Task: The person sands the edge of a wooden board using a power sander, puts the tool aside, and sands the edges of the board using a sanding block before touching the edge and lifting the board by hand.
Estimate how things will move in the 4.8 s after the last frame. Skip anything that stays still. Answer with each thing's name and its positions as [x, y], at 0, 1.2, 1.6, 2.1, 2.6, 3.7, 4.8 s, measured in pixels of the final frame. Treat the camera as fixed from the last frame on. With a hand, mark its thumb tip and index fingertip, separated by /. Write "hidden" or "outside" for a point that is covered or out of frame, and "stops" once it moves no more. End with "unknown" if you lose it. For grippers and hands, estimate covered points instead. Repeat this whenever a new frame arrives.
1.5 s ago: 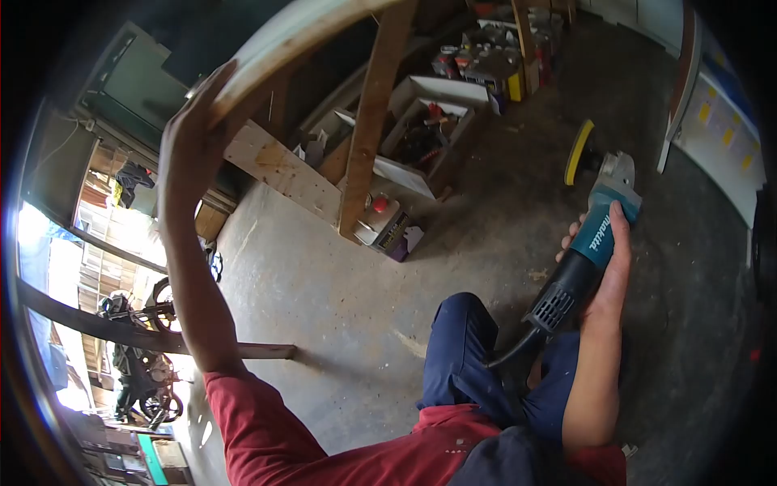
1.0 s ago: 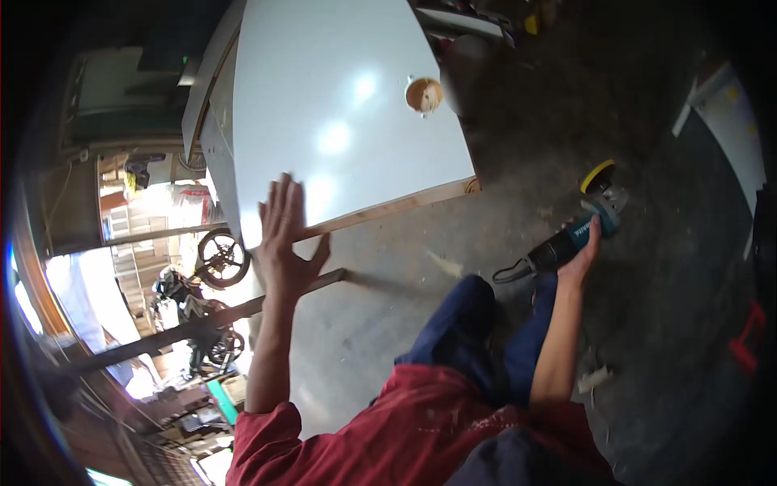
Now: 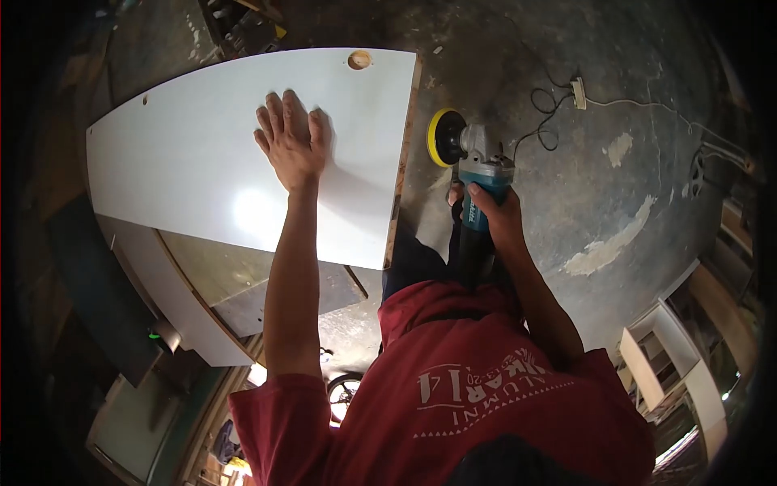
teal power sander with yellow disc: [481, 185] [440, 192] [441, 163] [440, 205] [439, 201] [441, 239] [449, 170]
right hand: [472, 185]/[473, 179] [432, 184]/[434, 185] [434, 152]/[435, 158] [430, 201]/[433, 199] [429, 197]/[430, 195] [431, 241]/[435, 237] [434, 170]/[440, 170]

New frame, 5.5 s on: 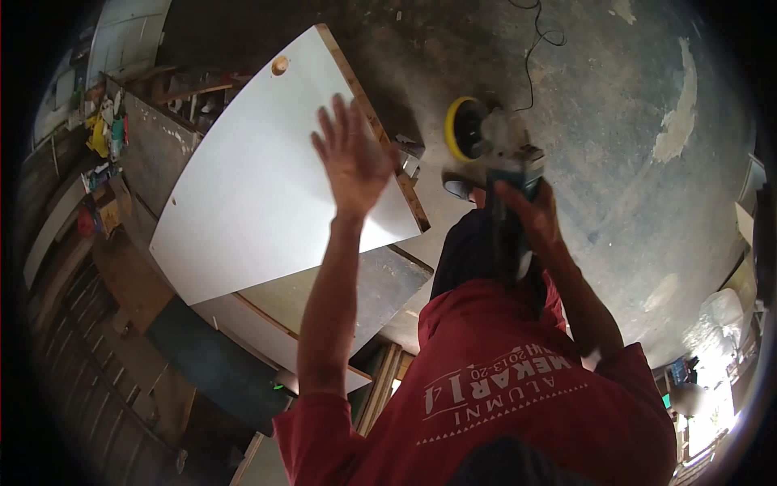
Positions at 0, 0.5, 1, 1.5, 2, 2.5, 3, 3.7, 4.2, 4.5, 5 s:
teal power sander with yellow disc: [510, 174] [573, 143] [502, 189] [433, 193] [425, 162] [395, 121] [409, 120] [396, 84] [401, 92] [429, 127] [416, 117]
left hand: [385, 140]/[350, 101] [330, 34]/[284, 29] [330, 170]/[293, 152] [275, 157]/[251, 157] [272, 156]/[246, 156] [271, 155]/[244, 154] unknown
right hand: [496, 189]/[501, 174] [568, 141]/[563, 150] [494, 191]/[492, 186] [416, 201]/[432, 192] [409, 166]/[428, 165] [377, 125]/[399, 125] [396, 126]/[413, 129] [381, 88]/[398, 89] [388, 99]/[402, 98] [420, 136]/[431, 134] [402, 126]/[418, 123]

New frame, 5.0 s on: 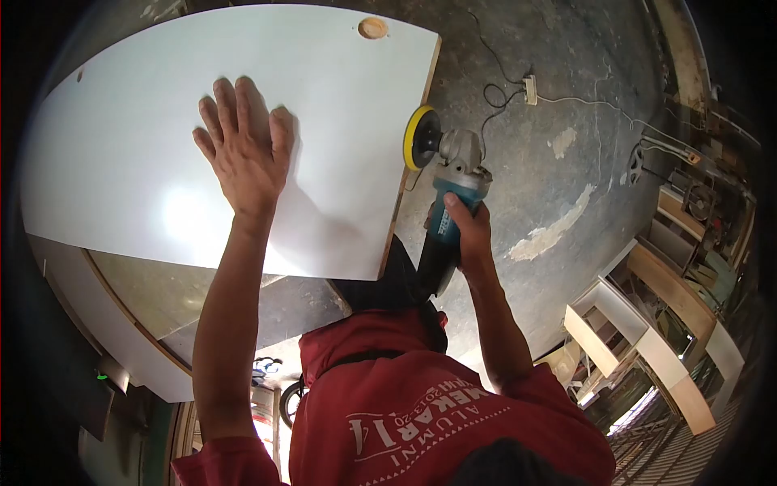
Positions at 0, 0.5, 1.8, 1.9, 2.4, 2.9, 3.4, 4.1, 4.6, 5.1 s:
teal power sander with yellow disc: [456, 192] [478, 111] [481, 107] [482, 110] [485, 116] [481, 110] [454, 199] [417, 311] [434, 253] [461, 181]
right hand: [449, 195]/[443, 190] [474, 104]/[467, 110] [479, 100]/[471, 106] [479, 102]/[471, 108] [482, 108]/[475, 114] [477, 104]/[469, 111] [446, 200]/[444, 194] [404, 323]/[405, 308] [421, 267]/[423, 250] [454, 183]/[447, 181]

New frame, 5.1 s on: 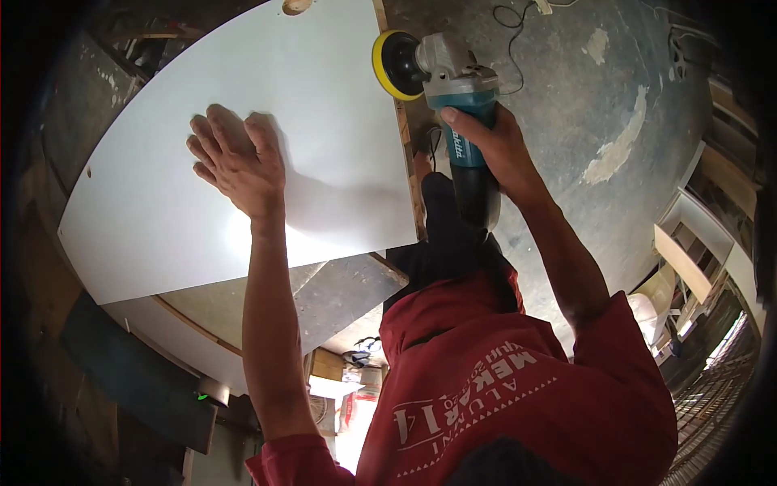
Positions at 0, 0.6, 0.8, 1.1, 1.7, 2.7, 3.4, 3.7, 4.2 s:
teal power sander with yellow disc: [461, 107] [471, 238] [468, 202] [468, 142] [461, 86] [459, 93] [471, 179] [473, 232] [460, 86]
right hand: [449, 112]/[450, 113] [460, 259]/[466, 229] [457, 228]/[461, 202] [455, 161]/[454, 147] [448, 96]/[449, 92] [445, 97]/[448, 98] [460, 192]/[460, 183] [458, 247]/[459, 233] [449, 87]/[451, 90]

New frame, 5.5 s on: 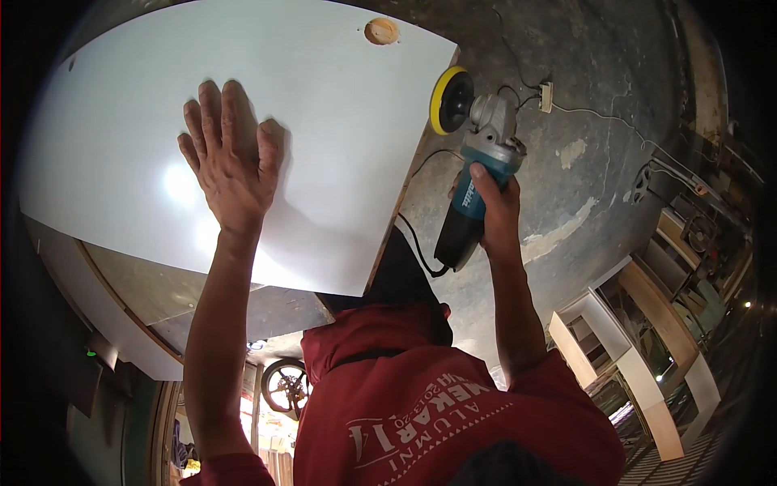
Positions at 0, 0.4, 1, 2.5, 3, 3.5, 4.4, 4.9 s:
teal power sander with yellow disc: [486, 165] [478, 179] [478, 176] [466, 193] [442, 285] [491, 321] [622, 239] [661, 136]
white laminated wooden board: [216, 141] [216, 141] [216, 141] [216, 141] [216, 141] [216, 141] [216, 141] [147, 168]
right hand: [475, 168]/[471, 160] [467, 184]/[464, 173] [465, 179]/[462, 170] [450, 203]/[453, 183] [431, 299]/[432, 276] [493, 322]/[482, 313] [624, 237]/[612, 230] [676, 122]/[658, 119]

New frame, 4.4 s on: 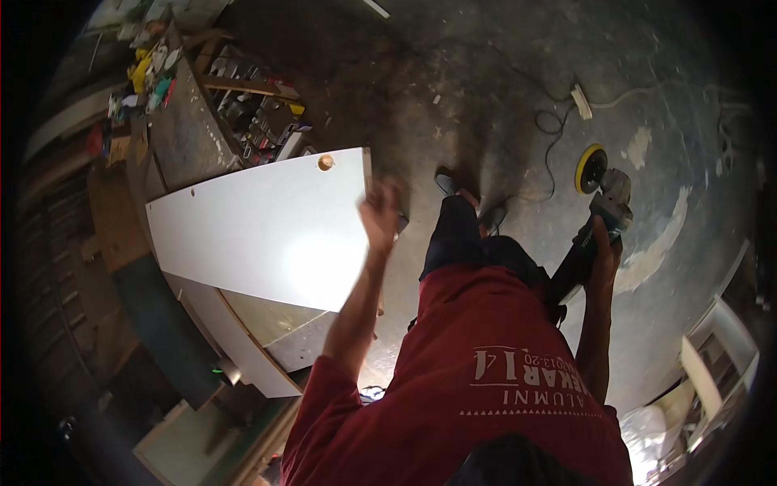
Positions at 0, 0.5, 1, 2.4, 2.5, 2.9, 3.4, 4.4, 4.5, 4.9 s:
teal power sander with yellow disc: [603, 221] [547, 82] [461, 9] outside outside [496, 29] [453, 126] [397, 194] [397, 199] [389, 186]
white laminated wooden board: [261, 231] [251, 249] [183, 275] [181, 282] [205, 255] [267, 218] stops
left hand: [391, 186]/[396, 186] [376, 235]/[363, 223] [233, 334]/[200, 323] [204, 351]/[186, 323] [242, 308]/[244, 281] [369, 186]/[380, 172] [289, 187]/[265, 186] [290, 188]/[268, 179] stops
right hand: [597, 218]/[592, 216] [541, 52]/[537, 67] outside/[450, 7] outside outside [478, 6]/[486, 24] [441, 133]/[448, 123] [382, 192]/[399, 188] [383, 200]/[400, 195] [376, 185]/[391, 186]

